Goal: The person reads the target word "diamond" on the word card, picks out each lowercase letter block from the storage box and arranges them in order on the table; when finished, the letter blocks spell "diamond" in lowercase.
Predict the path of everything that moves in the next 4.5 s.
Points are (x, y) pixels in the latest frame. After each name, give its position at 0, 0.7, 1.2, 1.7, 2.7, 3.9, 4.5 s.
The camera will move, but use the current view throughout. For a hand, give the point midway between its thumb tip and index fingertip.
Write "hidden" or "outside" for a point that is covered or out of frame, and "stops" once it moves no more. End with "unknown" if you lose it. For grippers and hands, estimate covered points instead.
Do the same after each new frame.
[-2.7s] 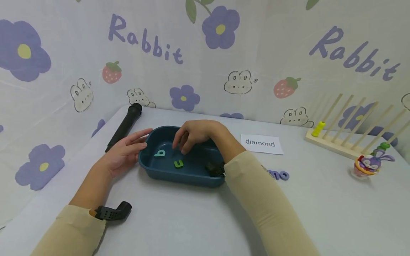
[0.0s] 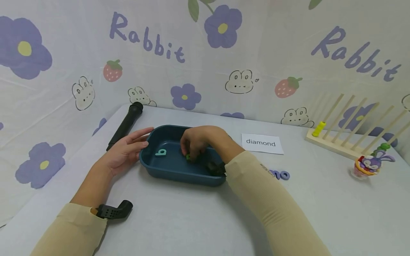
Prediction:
green letter n block: (188, 157) (184, 139) (196, 128) (205, 131) (242, 134) (285, 150) (296, 153)
right hand: (194, 156) (188, 141) (199, 130) (207, 133) (241, 137) (279, 151) (288, 153)

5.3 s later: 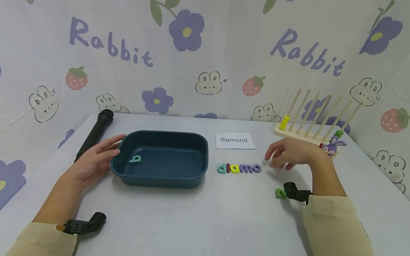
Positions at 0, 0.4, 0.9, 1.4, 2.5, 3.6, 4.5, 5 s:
green letter n block: (281, 193) (281, 193) (281, 193) (277, 191) (277, 166) (266, 169) stops
right hand: (265, 161) (272, 177) (277, 186) (276, 188) (270, 162) (263, 164) stops

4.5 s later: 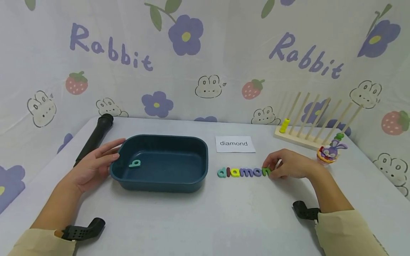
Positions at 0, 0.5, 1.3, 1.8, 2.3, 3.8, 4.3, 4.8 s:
right hand: (264, 170) (263, 168) (233, 144) (202, 135) (174, 135) (145, 157) (148, 162) (152, 162)

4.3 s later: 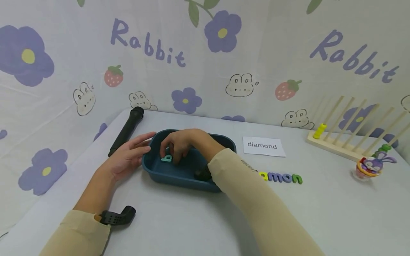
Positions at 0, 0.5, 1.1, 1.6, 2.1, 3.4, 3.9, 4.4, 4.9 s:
teal letter d block: (167, 159) (170, 160) (169, 147) (173, 137) (188, 133) (221, 137) (234, 142) (254, 152) (278, 157)
right hand: (175, 158) (179, 158) (176, 148) (179, 139) (192, 134) (222, 138) (236, 144) (255, 153) (275, 158)

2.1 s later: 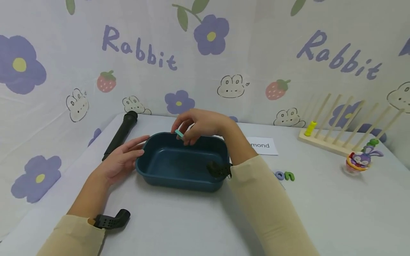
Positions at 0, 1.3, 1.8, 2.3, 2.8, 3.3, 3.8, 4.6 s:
teal letter d block: (180, 134) (213, 137) (226, 142) (245, 151) (268, 155) (291, 158) (300, 167) (301, 176)
right hand: (184, 136) (214, 138) (227, 144) (246, 152) (266, 156) (287, 160) (295, 166) (296, 174)

